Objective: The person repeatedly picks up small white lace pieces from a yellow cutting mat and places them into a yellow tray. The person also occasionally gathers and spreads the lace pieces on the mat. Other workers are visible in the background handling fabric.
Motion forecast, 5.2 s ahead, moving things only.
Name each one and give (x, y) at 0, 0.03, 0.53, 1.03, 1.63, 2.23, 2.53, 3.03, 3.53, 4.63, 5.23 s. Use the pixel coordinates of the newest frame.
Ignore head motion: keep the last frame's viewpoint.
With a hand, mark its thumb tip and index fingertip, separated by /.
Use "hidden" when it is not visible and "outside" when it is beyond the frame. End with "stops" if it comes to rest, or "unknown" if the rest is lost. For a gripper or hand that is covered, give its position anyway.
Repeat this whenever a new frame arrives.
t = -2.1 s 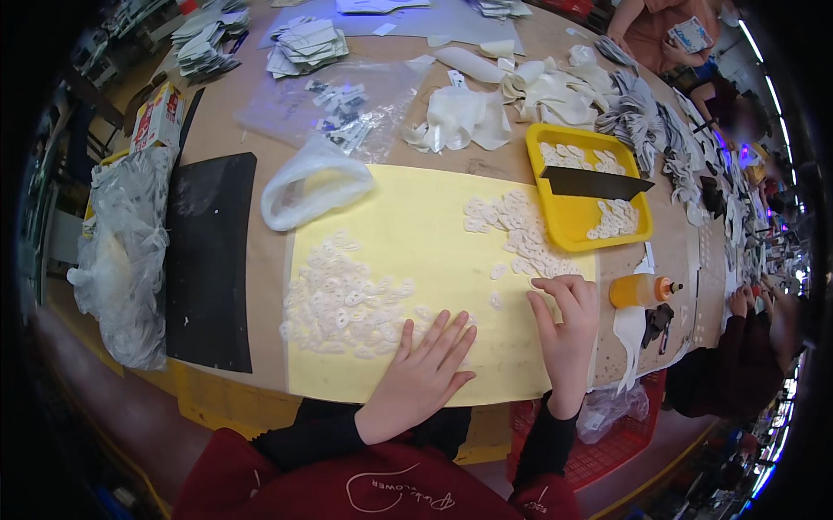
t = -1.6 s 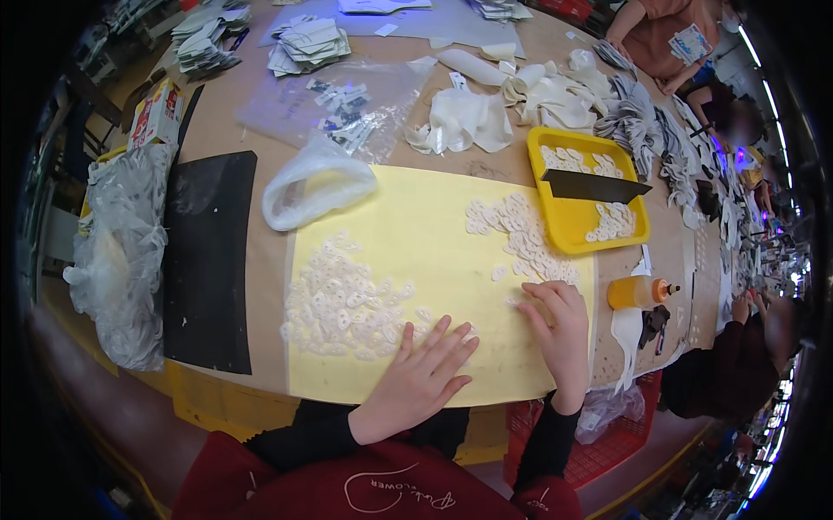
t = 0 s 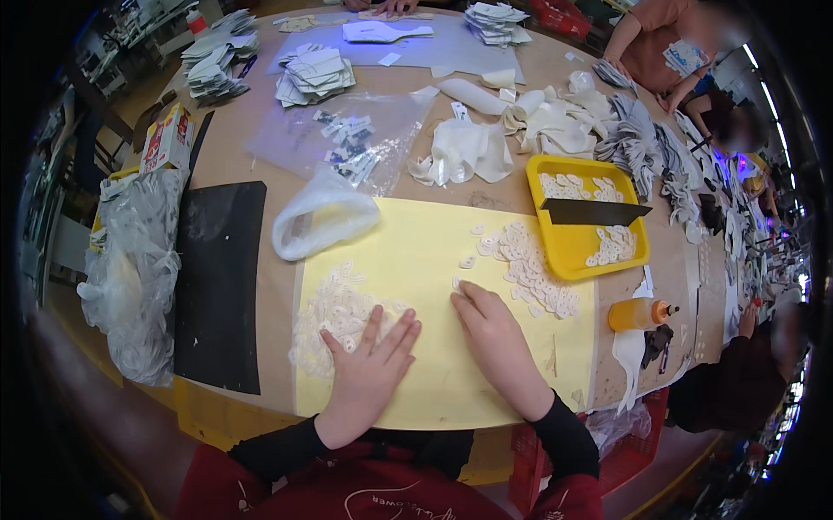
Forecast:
left hand: (410, 362)/(417, 325) (402, 360)/(409, 322) (450, 380)/(461, 354) (452, 370)/(455, 361) (446, 361)/(458, 343) (434, 371)/(453, 349) (439, 392)/(457, 372) (440, 381)/(448, 358) (445, 373)/(455, 344) (414, 365)/(424, 346) (431, 350)/(440, 334)
right hand: (467, 318)/(462, 296) (466, 329)/(459, 309) (487, 327)/(487, 314) (489, 329)/(488, 317) (507, 332)/(510, 317) (481, 300)/(484, 291) (468, 329)/(465, 318) (463, 307)/(459, 292) (459, 332)/(455, 320) (504, 303)/(505, 289) (487, 318)/(479, 306)

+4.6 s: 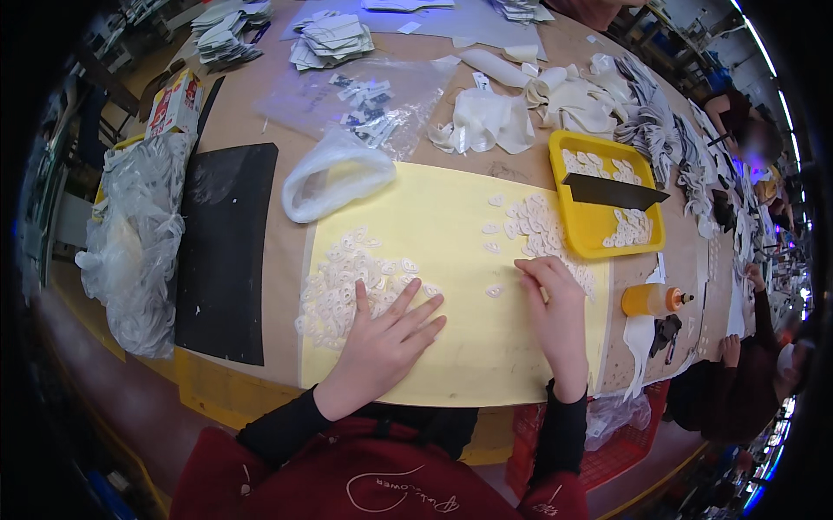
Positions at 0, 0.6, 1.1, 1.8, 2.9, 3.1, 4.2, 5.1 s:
pile of white lace pieces: (346, 290) (342, 292) (342, 292) (342, 292) (342, 292) (342, 292) (361, 281) (345, 291)
smaller pile of white lace pieces: (543, 233) (543, 233) (543, 233) (543, 233) (543, 233) (543, 233) (566, 252) (557, 256)
left hand: (424, 343)/(435, 324) (443, 328)/(452, 312) (444, 334)/(457, 318) (432, 322)/(446, 312) (440, 332)/(454, 318) (439, 330)/(455, 312) (388, 329)/(393, 316) (431, 317)/(434, 286)
right hand: (519, 283)/(521, 269) (502, 297)/(494, 284) (488, 260)/(490, 247) (507, 274)/(510, 262) (520, 271)/(521, 253) (485, 297)/(483, 281) (502, 229)/(524, 193) (484, 309)/(489, 276)

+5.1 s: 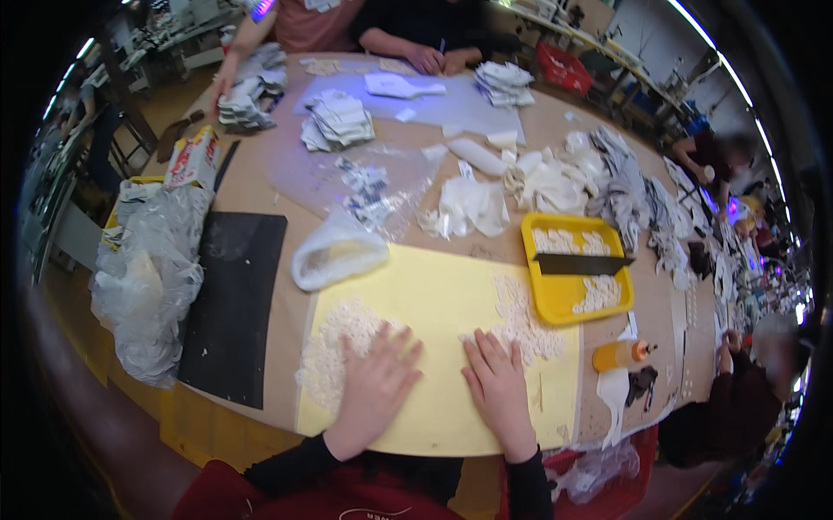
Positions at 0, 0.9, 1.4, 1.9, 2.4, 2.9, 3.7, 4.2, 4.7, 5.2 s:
left hand: (417, 378)/(420, 350) (470, 390)/(473, 359) (461, 392)/(467, 375) (456, 394)/(463, 383) (452, 406)/(464, 393) (451, 407)/(466, 387) (453, 409)/(468, 392) (452, 410)/(464, 396) (451, 409)/(464, 395) (455, 414)/(469, 400)
right hand: (465, 371)/(469, 343) (492, 368)/(494, 352) (492, 370)/(496, 355) (514, 387)/(520, 372) (494, 398)/(499, 389) (483, 397)/(487, 388) (485, 386)/(492, 375) (483, 393)/(490, 383) (488, 392)/(496, 388) (488, 394)/(498, 386)

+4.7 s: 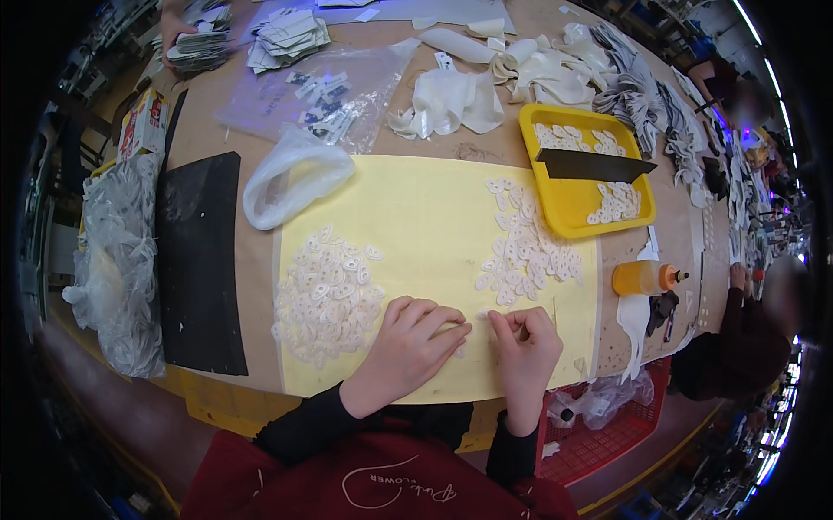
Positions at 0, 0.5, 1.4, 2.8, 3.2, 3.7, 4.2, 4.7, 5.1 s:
right hand: (494, 322)/(503, 316) (494, 324)/(506, 314) (492, 313)/(504, 307) (513, 313)/(520, 300) (519, 311)/(527, 305) (516, 310)/(526, 300) (495, 331)/(500, 326) (513, 330)/(515, 314) (511, 328)/(513, 313)

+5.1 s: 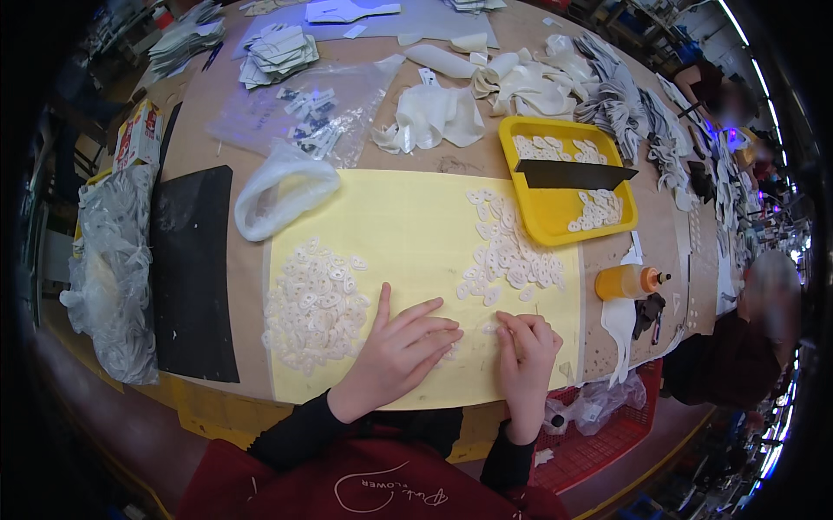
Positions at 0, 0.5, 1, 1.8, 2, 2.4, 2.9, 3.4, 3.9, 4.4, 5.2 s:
left hand: (444, 351)/(457, 338) (443, 349)/(458, 337) (443, 351)/(457, 342) (445, 356)/(461, 339) (449, 361)/(467, 340) (410, 350)/(422, 329) (417, 355)/(416, 347) (428, 365)/(434, 346) (406, 341)/(413, 331) (416, 351)/(423, 341) (425, 364)/(434, 352)
right hand: (495, 334)/(497, 319) (485, 337)/(494, 320) (486, 327)/(494, 319) (509, 268)/(511, 252) (470, 304)/(473, 283) (474, 323)/(480, 319) (462, 340)/(469, 332) (473, 322)/(481, 311) (474, 328)/(474, 314) (456, 336)/(462, 325) (494, 347)/(503, 337)

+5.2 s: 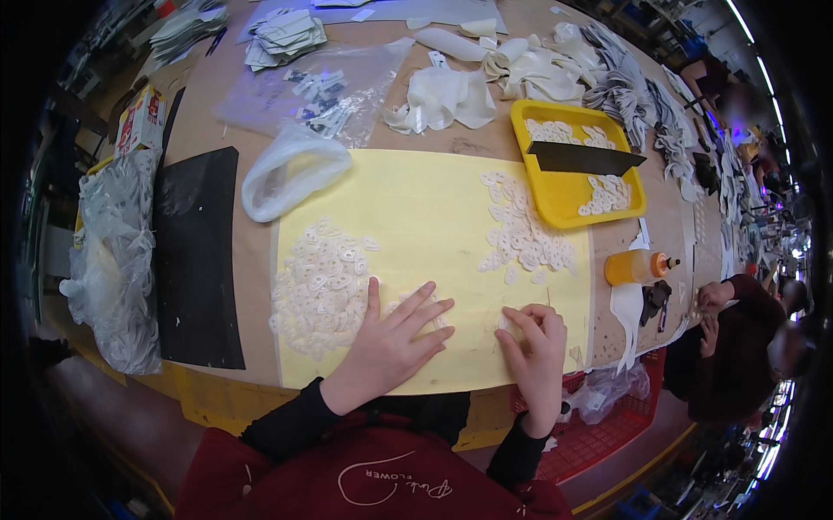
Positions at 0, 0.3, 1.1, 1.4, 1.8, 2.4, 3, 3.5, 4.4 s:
left hand: (436, 348)/(445, 335) (430, 345)/(440, 336) (431, 345)/(443, 336) (437, 344)/(450, 328) (437, 343)/(447, 328) (435, 341)/(452, 318) (410, 328)/(421, 311) (387, 325)/(397, 320) (402, 332)/(417, 324)
right hand: (505, 332)/(514, 321) (506, 321)/(510, 316) (478, 328)/(487, 319) (466, 331)/(472, 325) (472, 299)/(475, 274) (479, 301)/(488, 264) (409, 338)/(426, 289) (478, 303)/(500, 262) (489, 314)/(503, 318)

